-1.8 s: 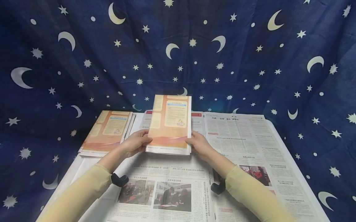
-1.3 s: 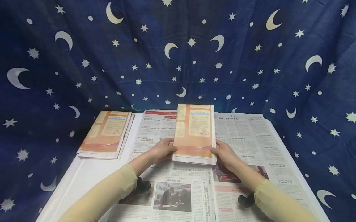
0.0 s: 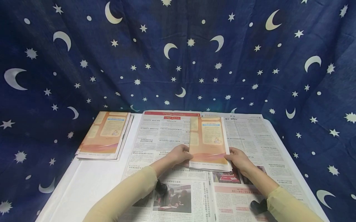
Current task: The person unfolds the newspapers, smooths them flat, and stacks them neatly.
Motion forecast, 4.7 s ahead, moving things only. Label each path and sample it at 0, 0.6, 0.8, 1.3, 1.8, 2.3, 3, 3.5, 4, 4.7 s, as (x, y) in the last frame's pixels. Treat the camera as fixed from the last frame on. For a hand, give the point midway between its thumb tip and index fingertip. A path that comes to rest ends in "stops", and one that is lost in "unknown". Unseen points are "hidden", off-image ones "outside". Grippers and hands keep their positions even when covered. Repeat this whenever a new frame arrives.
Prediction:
newspaper with orange back page: (209, 143) (208, 144) (207, 144) (207, 144) (206, 141) (199, 136) (184, 139) (185, 141) (187, 141) (189, 144)
left hand: (193, 155) (192, 156) (191, 155) (195, 156) (194, 156) (189, 134) (165, 131) (155, 140) (154, 145) (157, 150)
right hand: (225, 152) (225, 154) (226, 154) (227, 153) (226, 147) (205, 139) (177, 148) (216, 139) (232, 141) (228, 149)

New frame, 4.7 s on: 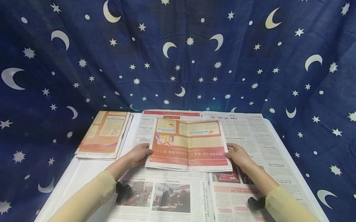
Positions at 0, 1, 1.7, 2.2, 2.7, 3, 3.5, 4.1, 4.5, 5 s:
left hand: (156, 150) (152, 152) (156, 146) (158, 145) (157, 138) (155, 136) (156, 131) (162, 123) (161, 123) (158, 122)
right hand: (227, 149) (232, 154) (234, 152) (233, 150) (229, 143) (227, 139) (227, 136) (230, 127) stops

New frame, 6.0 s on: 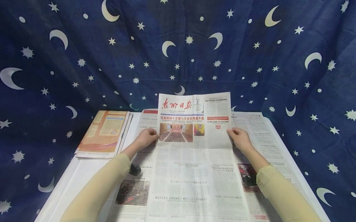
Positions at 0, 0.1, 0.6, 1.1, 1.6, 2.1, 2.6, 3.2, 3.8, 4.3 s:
newspaper with orange back page: (195, 154) (196, 155) (198, 158) (199, 159) (199, 159) (199, 161) stops
left hand: (159, 137) (159, 138) (161, 142) (162, 142) (162, 142) (162, 141) (183, 141) (214, 141) (212, 138) (206, 138)
right hand: (230, 132) (230, 133) (232, 138) (232, 139) (233, 140) (235, 140) (238, 145) (227, 136) (211, 137) (210, 138)

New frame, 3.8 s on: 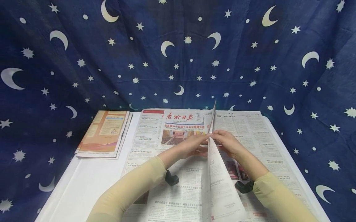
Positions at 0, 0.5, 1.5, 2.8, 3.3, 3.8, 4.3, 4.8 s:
left hand: (211, 137) (205, 137) (157, 120) (125, 145) (125, 147) (127, 149) stops
right hand: (210, 136) (209, 137) (250, 136) (282, 149) (281, 154) (283, 156) stops

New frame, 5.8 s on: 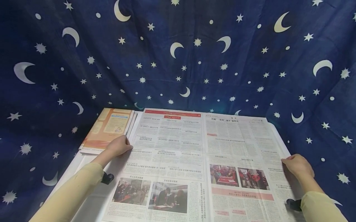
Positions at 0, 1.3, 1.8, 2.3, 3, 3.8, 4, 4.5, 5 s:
newspaper with orange back page: (206, 165) (212, 173) stops
newspaper with orange back page: (108, 128) (110, 129) (111, 129) (116, 125) (124, 117) (170, 126) (181, 132) (199, 143) (204, 147)
left hand: (129, 147) (91, 139) (91, 141) unknown
right hand: (290, 163) (168, 148) (145, 149) (144, 150) (146, 141) (182, 133) (194, 139) (214, 150) (220, 153)

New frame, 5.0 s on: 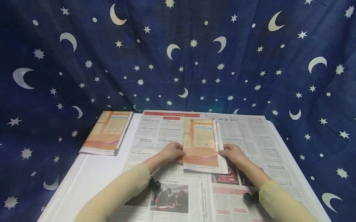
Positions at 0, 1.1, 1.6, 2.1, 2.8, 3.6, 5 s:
newspaper with orange back page: (203, 146) (203, 148) (202, 147) (201, 146) (200, 142) (184, 142) (183, 146)
right hand: (219, 152) (225, 152) (224, 147) (221, 152) (214, 145) (172, 147) (229, 148)

